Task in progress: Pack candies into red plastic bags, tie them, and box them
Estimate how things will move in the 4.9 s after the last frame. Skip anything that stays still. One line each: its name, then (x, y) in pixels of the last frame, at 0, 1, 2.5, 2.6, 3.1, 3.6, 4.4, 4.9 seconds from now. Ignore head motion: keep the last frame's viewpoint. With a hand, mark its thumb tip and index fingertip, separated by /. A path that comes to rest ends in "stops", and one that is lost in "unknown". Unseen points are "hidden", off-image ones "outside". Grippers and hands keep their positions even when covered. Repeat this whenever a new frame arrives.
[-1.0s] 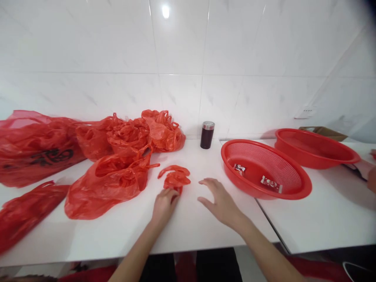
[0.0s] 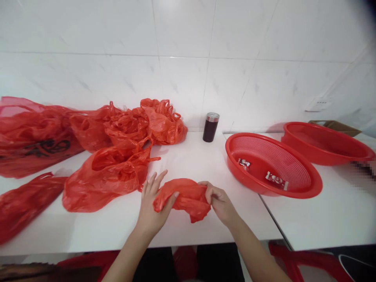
small red plastic bag: (183, 197) (178, 196) (211, 226) (210, 223) (216, 205) (211, 209) (213, 207) (206, 207)
red candy packet with yellow patch: (244, 164) (244, 164) hidden (248, 160) (221, 194) (222, 199) stops
red candy packet with white ends: (277, 180) (277, 180) (277, 180) (277, 180) (277, 180) (265, 177) (240, 169) (195, 217)
left hand: (173, 194)/(173, 188) (140, 196)/(151, 180) (195, 204)/(185, 190) (194, 202)/(186, 190) (196, 193)/(191, 185) (190, 205)/(181, 191) (189, 207)/(190, 202) (179, 205)/(179, 200)
right hand: (205, 199)/(211, 204) (212, 197)/(203, 182) unknown

